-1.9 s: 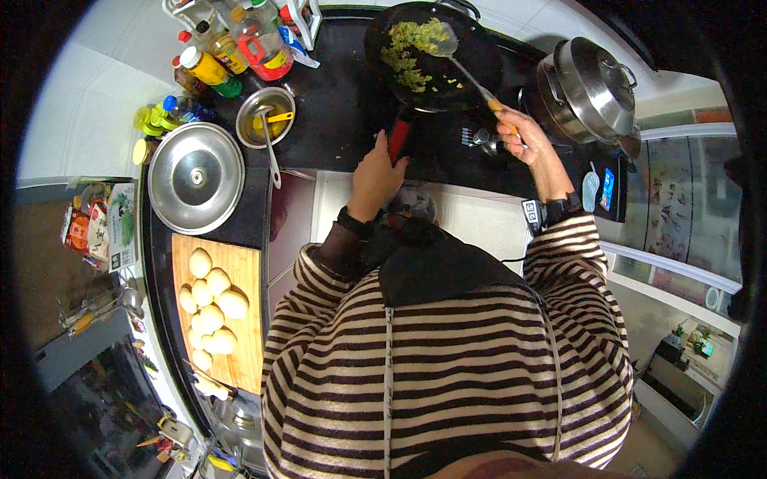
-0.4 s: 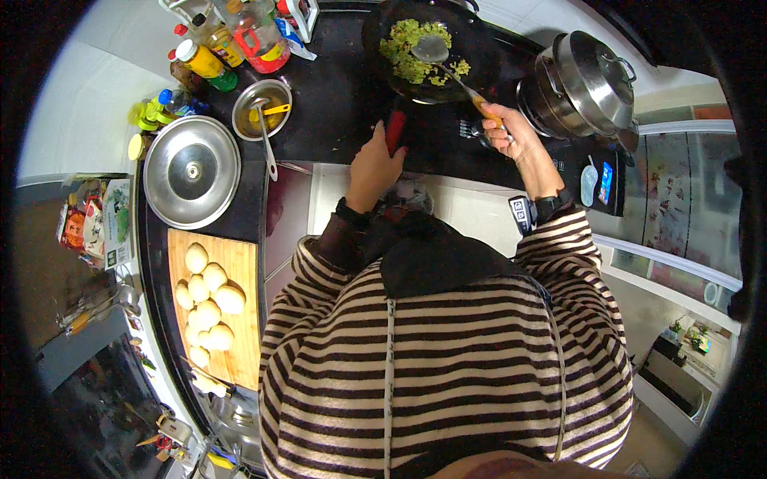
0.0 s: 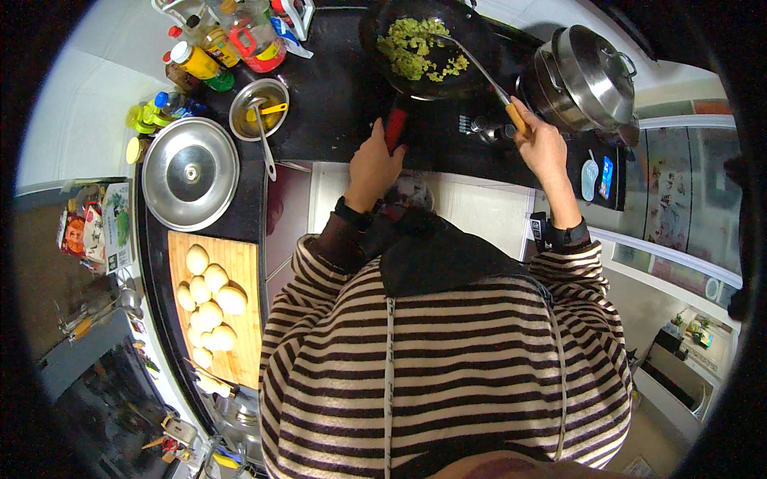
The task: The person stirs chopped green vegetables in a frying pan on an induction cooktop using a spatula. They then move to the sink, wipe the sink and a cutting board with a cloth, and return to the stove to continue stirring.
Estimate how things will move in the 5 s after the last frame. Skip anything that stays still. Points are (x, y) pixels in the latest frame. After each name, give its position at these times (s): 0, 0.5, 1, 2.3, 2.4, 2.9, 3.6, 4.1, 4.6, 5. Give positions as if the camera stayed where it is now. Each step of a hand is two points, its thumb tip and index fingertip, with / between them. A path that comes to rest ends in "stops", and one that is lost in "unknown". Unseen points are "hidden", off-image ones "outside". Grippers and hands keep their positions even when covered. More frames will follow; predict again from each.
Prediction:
metal spatula with wooden handle: (483, 72) (477, 85) (482, 84) (450, 86) (469, 91) (491, 73) (496, 56) (502, 79) (468, 68) (503, 54)
right hand: (521, 137)/(517, 104) (507, 116)/(501, 104) (516, 107)/(507, 105) (479, 106)/(483, 124) (509, 112)/(506, 123) (529, 106)/(521, 101) (526, 97)/(525, 90) (542, 100)/(538, 97) (497, 98)/(490, 90) (532, 100)/(534, 80)

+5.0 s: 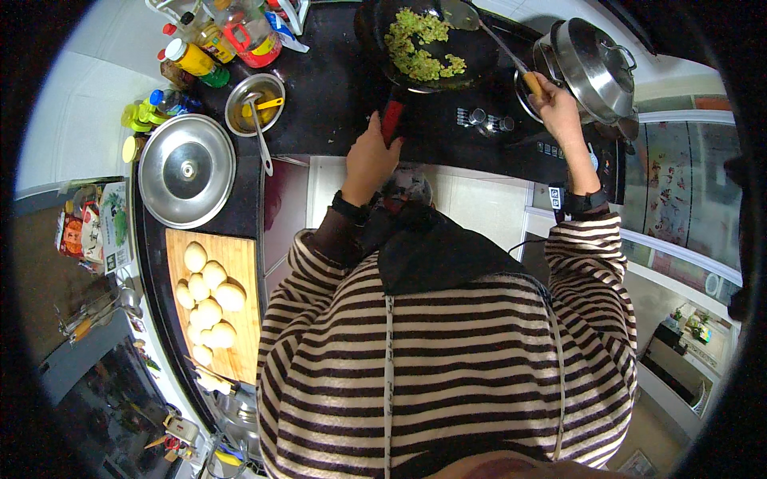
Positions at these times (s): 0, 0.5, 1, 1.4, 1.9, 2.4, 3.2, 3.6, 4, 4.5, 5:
metal spatula with wooden handle: (501, 46) (452, 67) (491, 49) (478, 47) (517, 43) (452, 78) (501, 47) (501, 55) (513, 49) (449, 75) (490, 59)
right hand: (531, 92)/(533, 72) (484, 85)/(480, 86) (533, 103)/(529, 77) (505, 82)/(500, 70) (552, 69)/(550, 58) (496, 100)/(489, 102) (529, 92)/(530, 72) (529, 97)/(529, 86) (536, 88)/(542, 75) (486, 95)/(477, 93) (526, 116)/(522, 84)

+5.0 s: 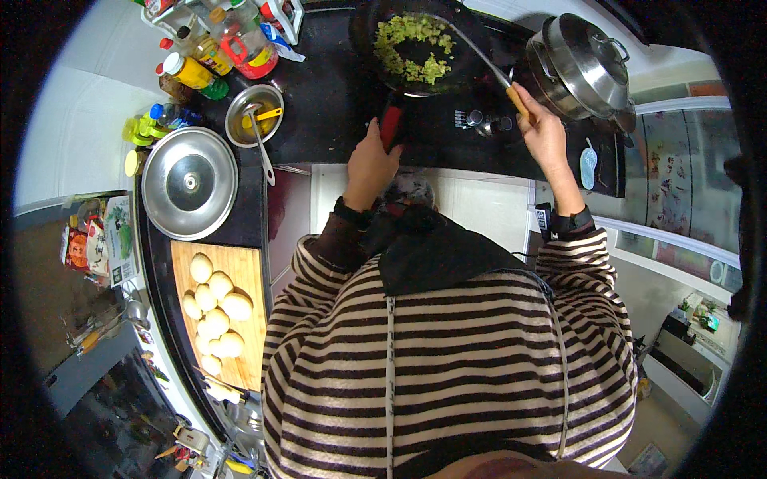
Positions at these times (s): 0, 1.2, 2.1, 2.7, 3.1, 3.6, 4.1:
metal spatula with wooden handle: (484, 60) (482, 62) (438, 72) (474, 46) (473, 59) (462, 55) (485, 50)
right hand: (522, 115)/(517, 83) (511, 103)/(510, 88) (477, 85)/(467, 86) (506, 102)/(504, 72) (497, 97)/(498, 85) (491, 98)/(494, 76) (506, 93)/(510, 74)

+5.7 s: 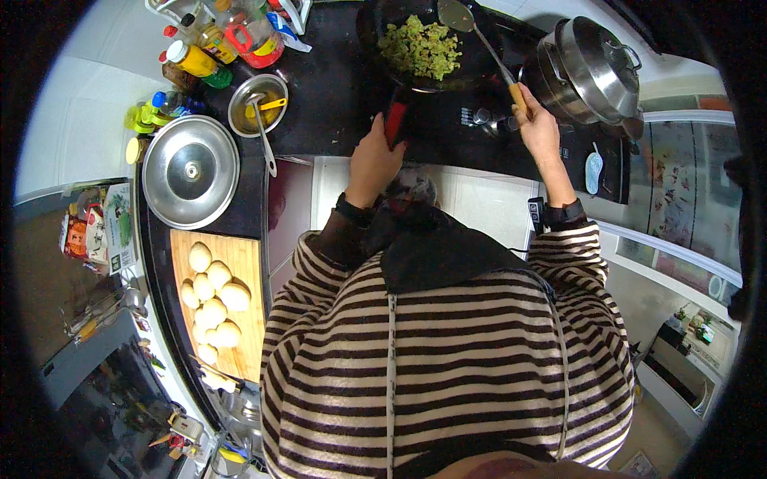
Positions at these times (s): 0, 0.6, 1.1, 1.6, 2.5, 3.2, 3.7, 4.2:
metal spatula with wooden handle: (490, 51) (512, 48) (466, 79) (479, 56) (475, 38) (481, 70) (451, 58) (471, 66)
right hand: (514, 105)/(519, 83) (544, 86)/(546, 68) (511, 87)/(501, 92) (517, 111)/(516, 80) (504, 87)/(503, 61) (529, 126)/(513, 95) (500, 113)/(485, 80) (512, 125)/(495, 91)

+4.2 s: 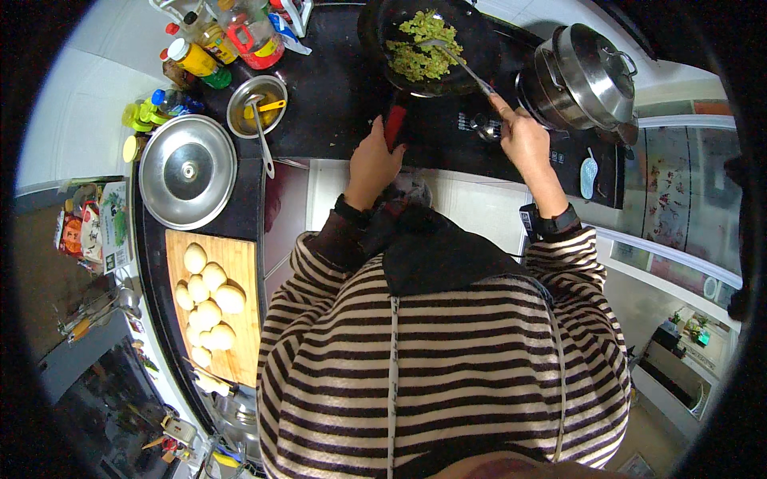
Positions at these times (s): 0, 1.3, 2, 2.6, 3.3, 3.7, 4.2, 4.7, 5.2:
metal spatula with wooden handle: (470, 72) (495, 59) (489, 69) (464, 77) (490, 66) (483, 79) (488, 72) (479, 81) (482, 80)
right hand: (509, 129)/(493, 96) (529, 91)/(523, 80) (530, 96)/(520, 87) (508, 100)/(498, 97) (516, 113)/(515, 97) (521, 107)/(514, 103) (531, 102)/(521, 96) (521, 107)/(512, 104) (521, 100)/(515, 103)

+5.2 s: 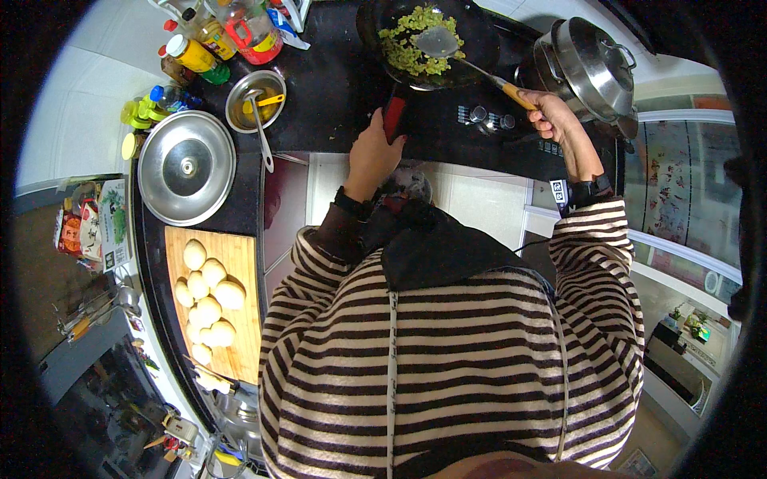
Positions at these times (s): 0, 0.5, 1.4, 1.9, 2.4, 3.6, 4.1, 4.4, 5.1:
metal spatula with wooden handle: (482, 72) (484, 69) (486, 59) (476, 69) (457, 54) (501, 38) (457, 53) (511, 41) (455, 60)
right hand: (521, 92)/(515, 95) (535, 93)/(527, 96) (522, 91)/(515, 84) (514, 95)/(507, 88) (499, 85)/(492, 77) (525, 74)/(526, 58) (504, 80)/(495, 73) (540, 72)/(541, 58) (492, 86)/(483, 82)

